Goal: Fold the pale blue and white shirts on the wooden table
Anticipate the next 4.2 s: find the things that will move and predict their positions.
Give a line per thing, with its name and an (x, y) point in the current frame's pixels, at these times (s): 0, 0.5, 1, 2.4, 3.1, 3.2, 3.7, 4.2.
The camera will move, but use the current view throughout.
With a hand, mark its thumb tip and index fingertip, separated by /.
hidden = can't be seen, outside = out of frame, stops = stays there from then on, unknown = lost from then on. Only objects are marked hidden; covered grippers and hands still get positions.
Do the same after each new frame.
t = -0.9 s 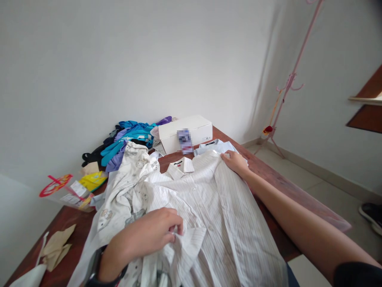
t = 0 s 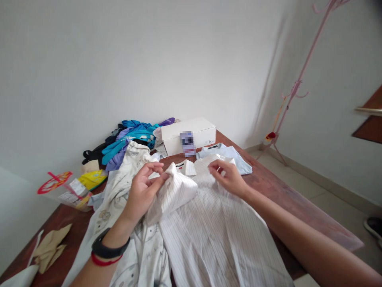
white striped shirt: (209, 227) (206, 227) (200, 221) (207, 220) stops
left hand: (169, 175)/(164, 167) (195, 204)/(196, 204) (168, 176)/(172, 176) (184, 199)/(178, 181) (181, 197)/(179, 183) (180, 197)/(179, 183) (176, 197)/(178, 183) (176, 197)/(178, 183)
right hand: (211, 169)/(209, 169) (201, 202)/(191, 202) (210, 179)/(206, 178) (210, 171)/(213, 154) (211, 169)/(213, 165) (214, 164)/(217, 165) (252, 142)/(246, 151) unknown

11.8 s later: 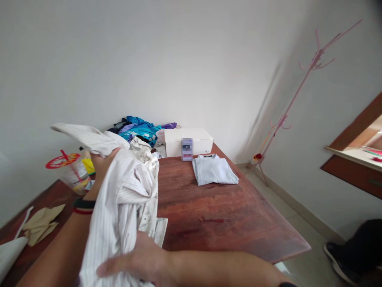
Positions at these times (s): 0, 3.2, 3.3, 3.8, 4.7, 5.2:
white striped shirt: hidden hidden (128, 241) (133, 211) (131, 197) (131, 197)
pale blue shirt: (214, 171) (214, 171) (214, 171) (213, 169) (212, 175) (209, 184)

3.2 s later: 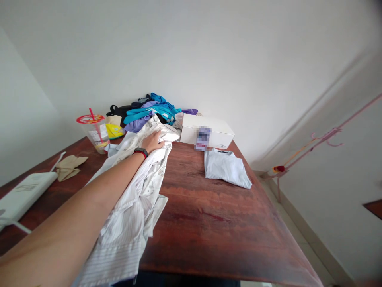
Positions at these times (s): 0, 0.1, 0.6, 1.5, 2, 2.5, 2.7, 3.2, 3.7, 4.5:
white striped shirt: hidden (130, 204) (138, 180) (139, 166) stops
pale blue shirt: (227, 168) (227, 168) (226, 166) (223, 172) (217, 179) (209, 182) (209, 182) (206, 182) stops

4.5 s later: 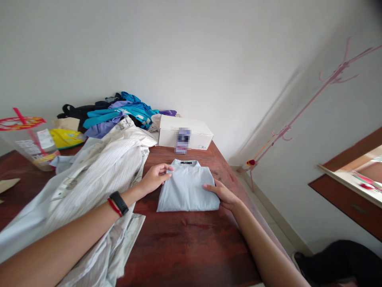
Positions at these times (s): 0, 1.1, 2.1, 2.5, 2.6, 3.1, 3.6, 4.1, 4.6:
pale blue shirt: (188, 187) (190, 188) (191, 191) (191, 192) (194, 195) (196, 231) (196, 232) (195, 231) (192, 227)
left hand: (173, 175)/(174, 172) (172, 179)/(169, 175) (173, 171)/(167, 159) (167, 161)/(169, 161) (157, 154)/(165, 159) (177, 183)/(180, 181) (176, 195)/(180, 184) (175, 203)/(181, 184) (175, 203)/(181, 184)
right hand: (203, 186)/(200, 179) (203, 181)/(200, 180) (206, 182)/(202, 180) (214, 183)/(206, 181) (228, 178)/(211, 188) (204, 192)/(192, 191) (200, 193)/(191, 191) (197, 196)/(195, 191) (195, 196)/(193, 190)

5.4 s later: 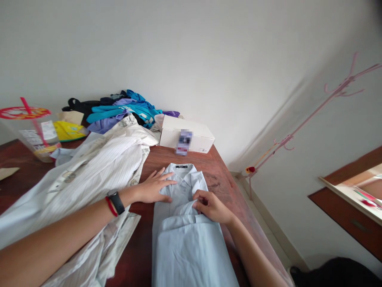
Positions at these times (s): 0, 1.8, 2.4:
left hand: (171, 202)/(177, 183) outside (185, 218)/(175, 206)
right hand: (191, 205)/(195, 206) (198, 200)/(196, 179) (198, 193)/(196, 178)

